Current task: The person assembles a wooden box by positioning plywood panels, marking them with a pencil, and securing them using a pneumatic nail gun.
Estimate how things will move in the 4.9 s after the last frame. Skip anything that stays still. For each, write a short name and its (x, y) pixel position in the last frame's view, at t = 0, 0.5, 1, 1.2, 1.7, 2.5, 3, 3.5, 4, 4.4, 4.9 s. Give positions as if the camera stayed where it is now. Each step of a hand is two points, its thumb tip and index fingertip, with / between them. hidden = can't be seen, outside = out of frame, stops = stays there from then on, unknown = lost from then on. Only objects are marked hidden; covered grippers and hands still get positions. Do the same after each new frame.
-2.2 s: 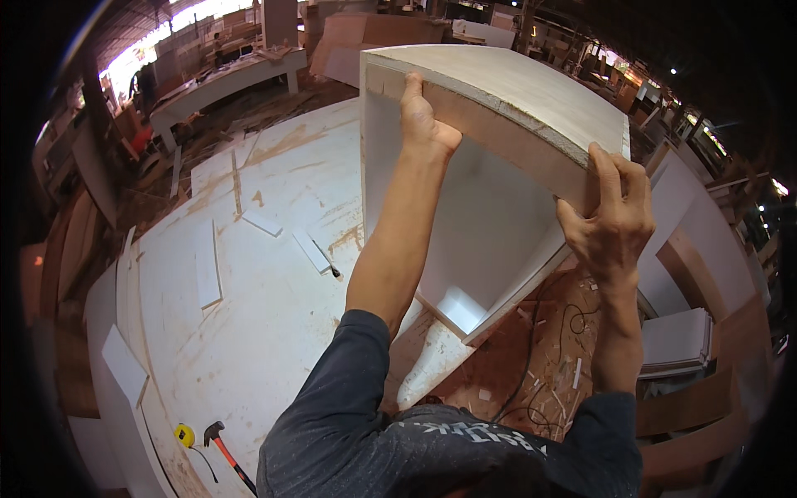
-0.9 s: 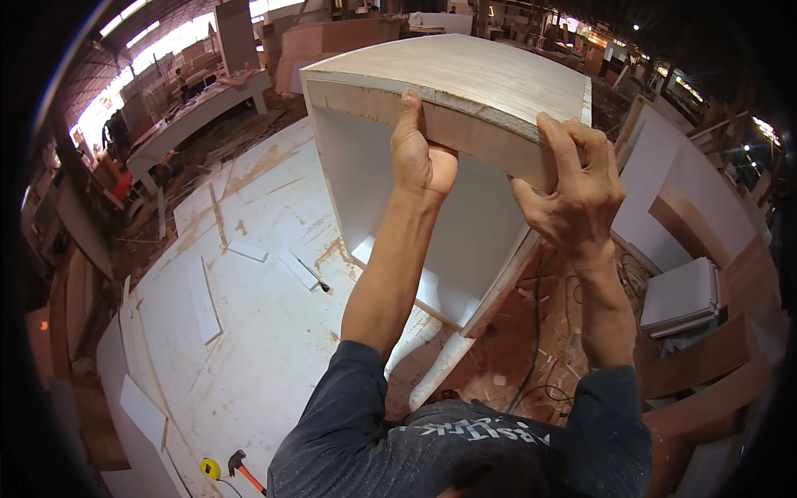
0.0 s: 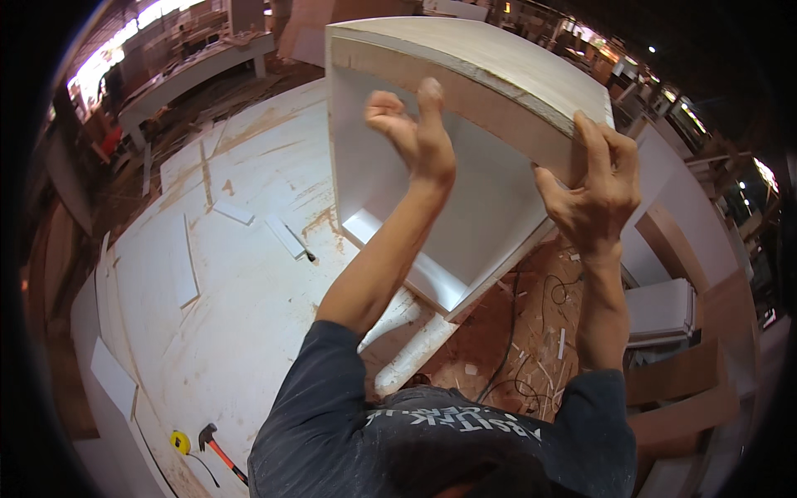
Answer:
plywood strip: (471, 102) (487, 110) (482, 107) (485, 107) (473, 100) (475, 96) (464, 91) (465, 90) (471, 93) stops
left hand: (449, 87)/(418, 68) (510, 128)/(540, 93) (506, 124)/(532, 86) (510, 127)/(536, 89) (518, 124)/(538, 90) (521, 143)/(544, 94) (372, 40)/(388, 36) (376, 35)/(393, 39) (380, 35)/(399, 37) (449, 56)/(460, 61) (451, 56)/(457, 61)
right hand: (556, 164)/(579, 114) (546, 181)/(599, 145) (539, 117)/(552, 113) (544, 116)/(563, 114) (543, 118)/(556, 112) (561, 172)/(566, 132) (561, 167)/(561, 127) (561, 168)/(559, 126) (561, 168)/(591, 117) (559, 167)/(589, 117) (559, 168)/(584, 119)

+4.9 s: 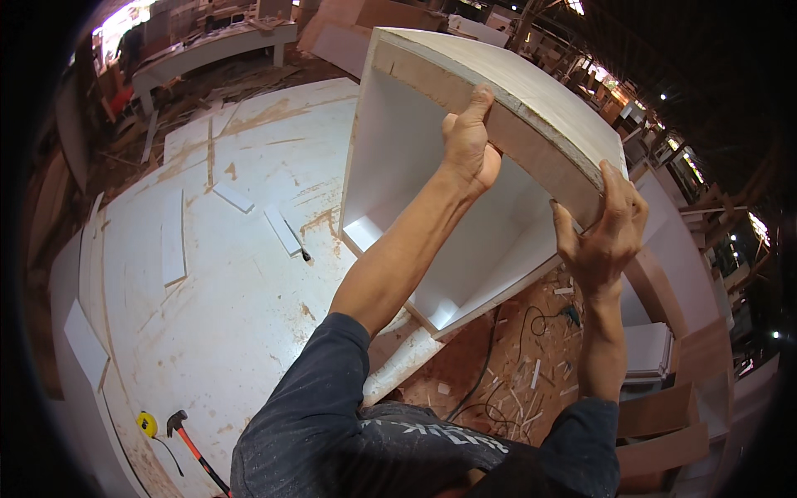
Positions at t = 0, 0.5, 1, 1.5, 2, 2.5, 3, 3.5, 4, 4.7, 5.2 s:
left hand: (485, 83)/(486, 88) (481, 84)/(489, 82) (482, 83)/(489, 83) (520, 108)/(524, 106) (521, 108)/(523, 108) (522, 111)/(524, 108) (543, 129)/(539, 126) (532, 136)/(535, 135) (535, 145)/(530, 150) (535, 145)/(537, 147) (531, 147)/(531, 150)
right hand: (569, 206)/(603, 166) (566, 203)/(577, 174) (565, 205)/(580, 174) (566, 204)/(579, 172) (566, 205)/(578, 173) (568, 205)/(608, 165) stops

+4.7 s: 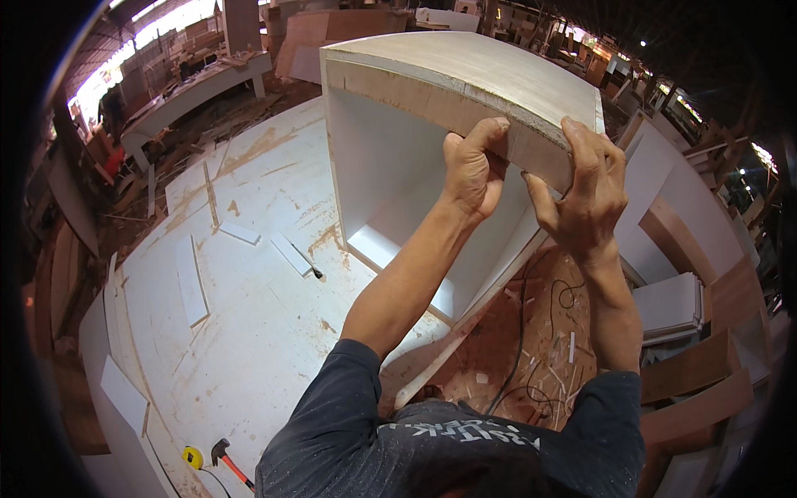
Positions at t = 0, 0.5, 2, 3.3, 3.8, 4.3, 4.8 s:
plywood strip: (453, 110) (453, 111) (450, 121) hidden hidden (431, 153) (473, 130)
orange nail gun with black magazine: hidden hidden (546, 168) (546, 168) (551, 168) (629, 162) (644, 231)
dark air hose: (519, 342) (519, 342) (519, 342) (519, 342) (581, 278) (620, 228) (574, 266)
left hand: (498, 120)/(500, 122) (495, 124)/(495, 127) (472, 138)/(503, 85) unknown

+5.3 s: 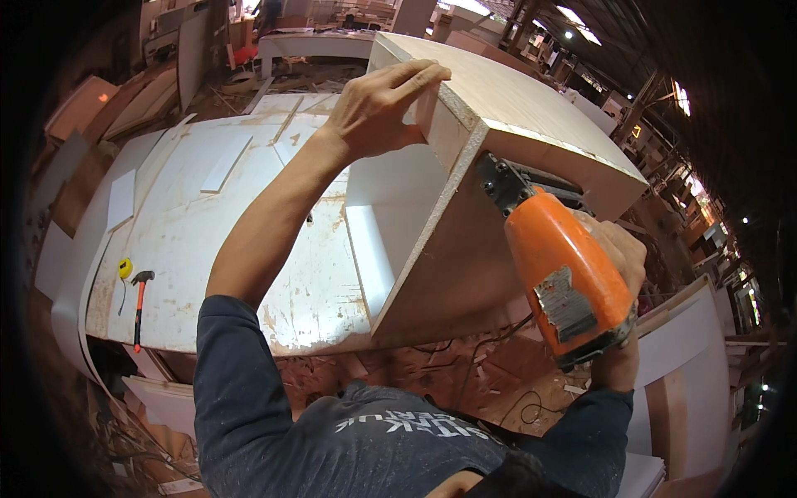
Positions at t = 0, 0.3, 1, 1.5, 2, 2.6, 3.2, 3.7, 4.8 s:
plywood strip: (431, 117) (437, 123) (268, 274) (272, 290) stops
orange nail gun with black magazine: (560, 264) (530, 302) (467, 376) (494, 349) (560, 349) (581, 258) (580, 275) stops
orange nail gun with silver magazine: (547, 247) (547, 247) (547, 247) (547, 247) (547, 247) (547, 247) (546, 241) (614, 267) (651, 343)
dark air hose: (504, 336) (506, 362) (507, 400) (508, 417) (526, 395) (534, 381) (546, 381) (526, 381) (533, 421)
left hand: (423, 123)/(451, 74) (417, 123)/(446, 75) (288, 297)/(296, 280) (450, 370)/(447, 378) (557, 359)/(554, 361) (587, 276)/(580, 275) (517, 247)/(503, 242) (577, 266)/(575, 268) (627, 362)/(614, 345)
right hand: (559, 253)/(575, 221) (528, 297)/(537, 264) (456, 394)/(467, 384) (486, 379)/(497, 361) (557, 400)/(558, 396) (603, 349)/(599, 349) (603, 348)/(601, 351) (605, 310)/(604, 307) (615, 357)/(613, 351)

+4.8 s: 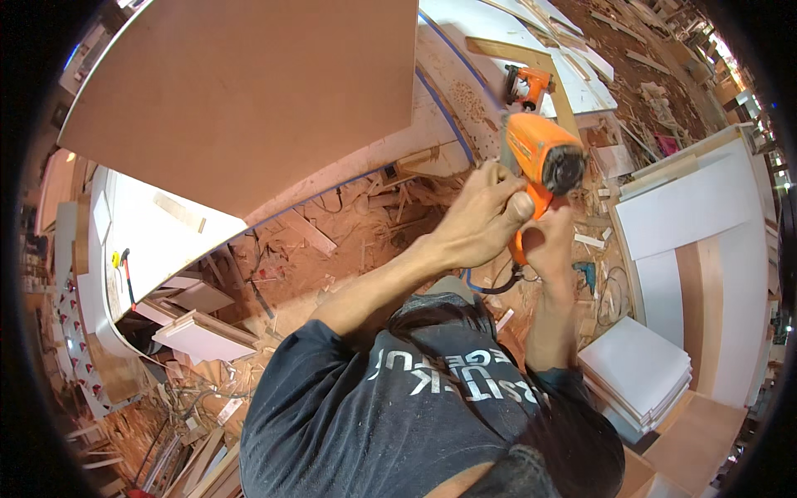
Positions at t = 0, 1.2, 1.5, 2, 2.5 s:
orange nail gun with silver magazine: (536, 168) (452, 250) (564, 256) (592, 263) (567, 297)
dark air hose: (483, 289) (391, 337) (422, 323) (543, 260) (545, 261)
left hand: (521, 211)/(515, 177) (416, 272)/(390, 252) (424, 287)/(416, 274) (511, 212)/(528, 238) (465, 208)/(461, 209)
right hand: (512, 200)/(517, 188) (491, 250)/(470, 266) (570, 274)/(558, 259) (562, 281)/(571, 268) (551, 303)/(553, 304)

